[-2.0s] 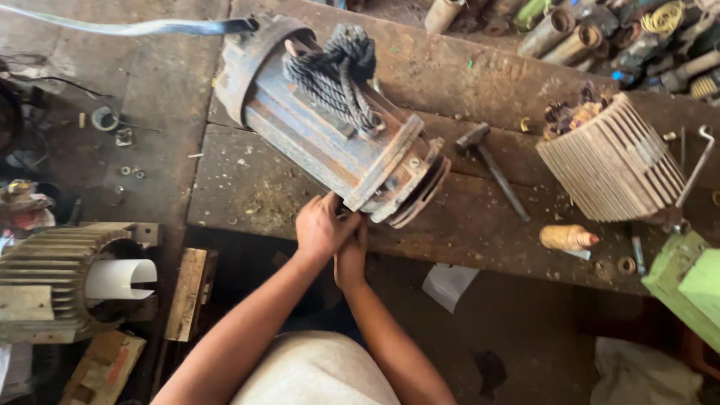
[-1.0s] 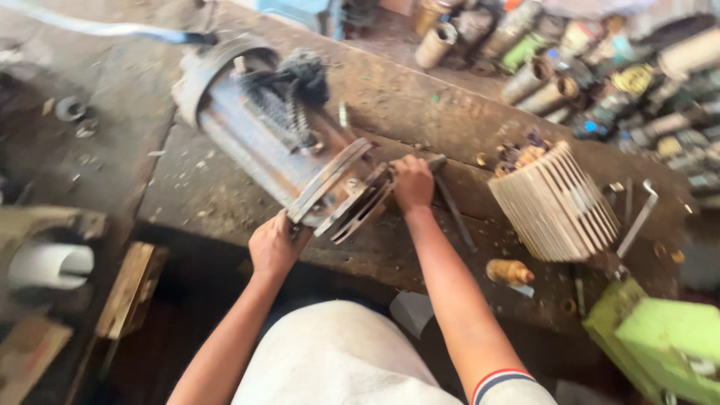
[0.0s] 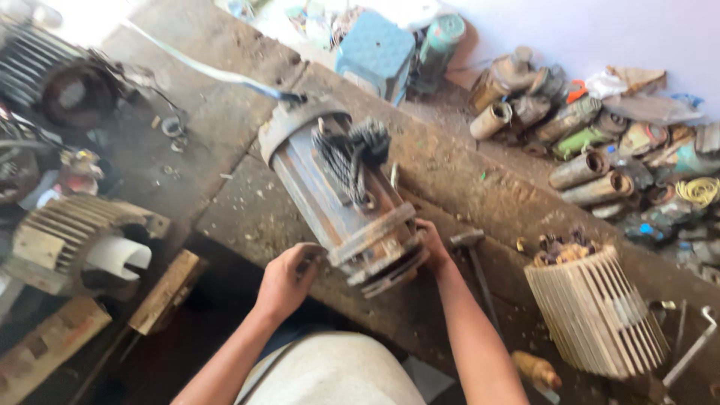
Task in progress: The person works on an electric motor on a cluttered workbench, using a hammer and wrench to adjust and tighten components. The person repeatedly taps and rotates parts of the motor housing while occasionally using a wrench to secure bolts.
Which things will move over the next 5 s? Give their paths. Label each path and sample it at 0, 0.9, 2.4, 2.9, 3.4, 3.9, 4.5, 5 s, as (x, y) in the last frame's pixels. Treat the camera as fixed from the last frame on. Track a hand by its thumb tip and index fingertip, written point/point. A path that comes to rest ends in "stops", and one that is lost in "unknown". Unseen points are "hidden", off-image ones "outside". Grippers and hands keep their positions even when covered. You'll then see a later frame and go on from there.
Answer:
left hand: (320, 261)/(320, 248) (428, 230)/(434, 210) (439, 214)/(433, 200) (438, 215)/(429, 204) stops

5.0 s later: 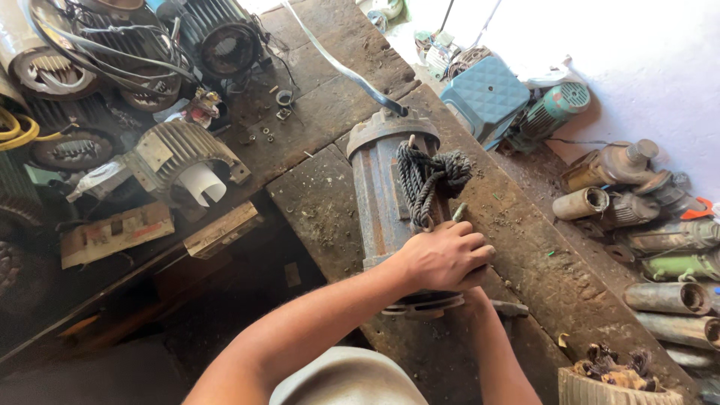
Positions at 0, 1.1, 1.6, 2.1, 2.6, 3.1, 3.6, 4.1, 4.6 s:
small metal washer: (266, 129) (266, 129) (266, 129) (266, 129) (300, 165) (345, 210) (404, 270) (482, 310) (483, 305)
small hex nut: (271, 138) (271, 138) (271, 138) (271, 138) (297, 162) (335, 198) (398, 256) (363, 282) (390, 270)
left hand: (484, 277)/(478, 259) (484, 276)/(481, 258) (296, 152)/(294, 143) (234, 118)/(235, 119) (252, 119)/(251, 113) (262, 100)/(256, 92) (400, 263)/(397, 255) (358, 286)/(357, 278) (385, 272)/(386, 272)
right hand: (446, 268)/(439, 266) (448, 272)/(441, 266) (500, 303)/(500, 297) (452, 326)/(456, 319) (427, 305)/(434, 298) (431, 297)/(434, 289) (399, 267)/(409, 257) (468, 311)/(469, 305) (465, 310)/(467, 301)

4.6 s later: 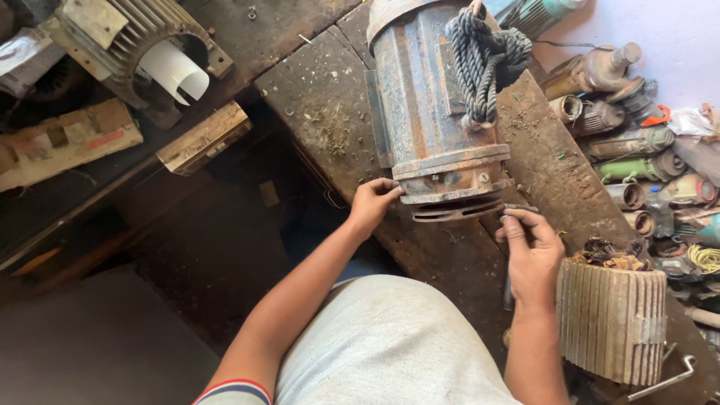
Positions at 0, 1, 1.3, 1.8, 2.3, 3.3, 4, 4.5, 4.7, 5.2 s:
small metal washer: (503, 216) (483, 220) (482, 220) hidden hidden hidden hidden hidden (435, 240) (435, 240)
small hex nut: (398, 188) (395, 187) (398, 184) (398, 183) (392, 183) (387, 184) (379, 185) (376, 185) (376, 184) hidden
left hand: (402, 189)/(401, 190) (395, 181)/(400, 180) (396, 182)/(399, 181) (397, 181)/(399, 179) (395, 180)/(396, 182) (391, 185)/(392, 177) (389, 185)/(373, 178) (390, 186)/(374, 179) (390, 186)/(376, 179) (383, 182)/(370, 175)
right hand: (507, 220)/(508, 212) (489, 225)/(490, 218) (487, 226)/(487, 219) (478, 232)/(483, 223) (452, 244)/(456, 239) (453, 244)/(457, 239) (451, 243)/(455, 238) (457, 244)/(465, 236) (468, 240)/(475, 233) (487, 235)/(495, 229)

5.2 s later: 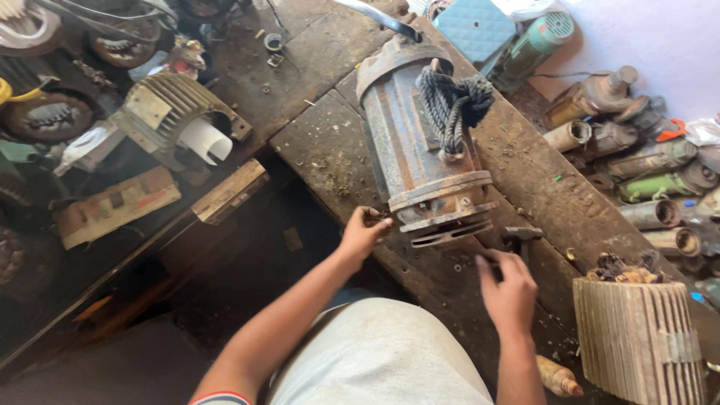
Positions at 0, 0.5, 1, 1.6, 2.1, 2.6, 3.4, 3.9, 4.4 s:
left hand: (388, 217)/(376, 213) (263, 86)/(247, 75) (316, 126)/(317, 118) (318, 202)/(323, 185) (394, 122)/(398, 112) (409, 143)/(422, 125) (412, 151)/(426, 132) stops
right hand: (482, 257)/(489, 251) (454, 260)/(462, 258) (337, 226)/(348, 219) (318, 227)/(324, 224) (364, 224)/(362, 225) (386, 234)/(378, 229) (387, 231)/(386, 227) (385, 241)/(383, 237) (381, 239)/(380, 235)

